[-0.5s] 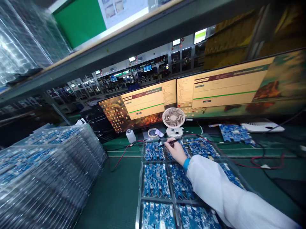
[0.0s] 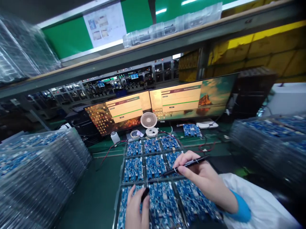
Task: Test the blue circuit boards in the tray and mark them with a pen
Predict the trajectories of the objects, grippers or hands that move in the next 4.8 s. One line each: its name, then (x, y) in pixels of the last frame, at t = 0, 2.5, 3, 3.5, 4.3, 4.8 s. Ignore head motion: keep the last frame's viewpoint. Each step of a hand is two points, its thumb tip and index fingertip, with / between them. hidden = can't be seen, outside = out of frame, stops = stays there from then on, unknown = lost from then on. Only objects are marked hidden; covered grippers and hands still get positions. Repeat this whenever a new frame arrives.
black marker pen: (185, 165) hidden hidden (282, 215) (217, 148) (219, 147)
red, yellow and black test cable: (161, 138) (165, 134) (167, 133) (188, 145) (190, 143) (191, 147)

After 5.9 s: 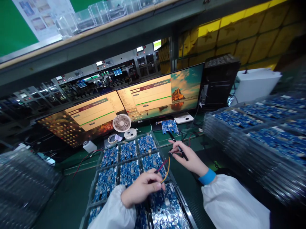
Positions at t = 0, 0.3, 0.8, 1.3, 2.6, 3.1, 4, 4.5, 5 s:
black marker pen: (179, 148) (179, 151) (182, 153) (188, 150) (187, 152) (187, 153) (187, 151) (185, 153) (185, 153)
red, yellow and black test cable: (166, 165) (160, 162) (159, 157) (154, 148) (158, 144) (148, 141) (154, 141) stops
left hand: (164, 184)/(166, 190) (150, 172)/(150, 175) (147, 153)/(148, 145) (140, 148)/(142, 149) (147, 144)/(149, 142) (129, 140)/(129, 143) (140, 136)/(142, 137) (138, 138)/(138, 138) (138, 137)/(139, 137)
right hand: (175, 153)/(175, 151) (177, 155)/(177, 156) (177, 154)/(178, 157) (185, 152)/(184, 155) (188, 158)/(184, 156) (189, 159)/(184, 156) (187, 157)/(183, 154) stops

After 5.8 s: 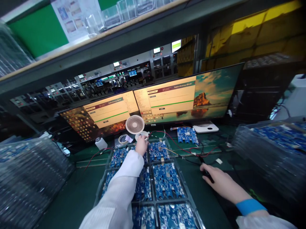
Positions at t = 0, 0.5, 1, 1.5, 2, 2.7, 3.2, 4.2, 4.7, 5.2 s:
black marker pen: (206, 169) (206, 169) (204, 170) (203, 169) (203, 171) (177, 202) (171, 207) (167, 191) (169, 190) (170, 190)
red and black test cable: (93, 157) (95, 155) (96, 159) (97, 163) (97, 162) (100, 177) (102, 175) (87, 174) (74, 181) (58, 189)
left hand: (145, 142)/(146, 138) (114, 149)/(114, 148) unknown
right hand: (206, 176)/(201, 173) (203, 174)/(200, 172) (201, 174)/(199, 172) (200, 174)/(198, 172) (199, 174)/(197, 172) (172, 214)/(167, 200) (166, 220)/(162, 209) (161, 202)/(157, 192) (163, 200)/(160, 190) (164, 201)/(161, 190)

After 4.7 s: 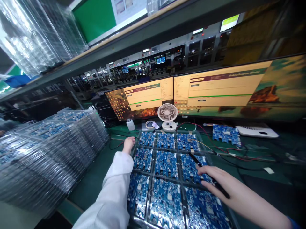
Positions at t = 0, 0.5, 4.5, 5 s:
black marker pen: (209, 175) (210, 175) outside outside
red and black test cable: (117, 145) (108, 147) (126, 143) (126, 143)
right hand: (202, 180)/(196, 172) (203, 181)/(198, 173) outside outside

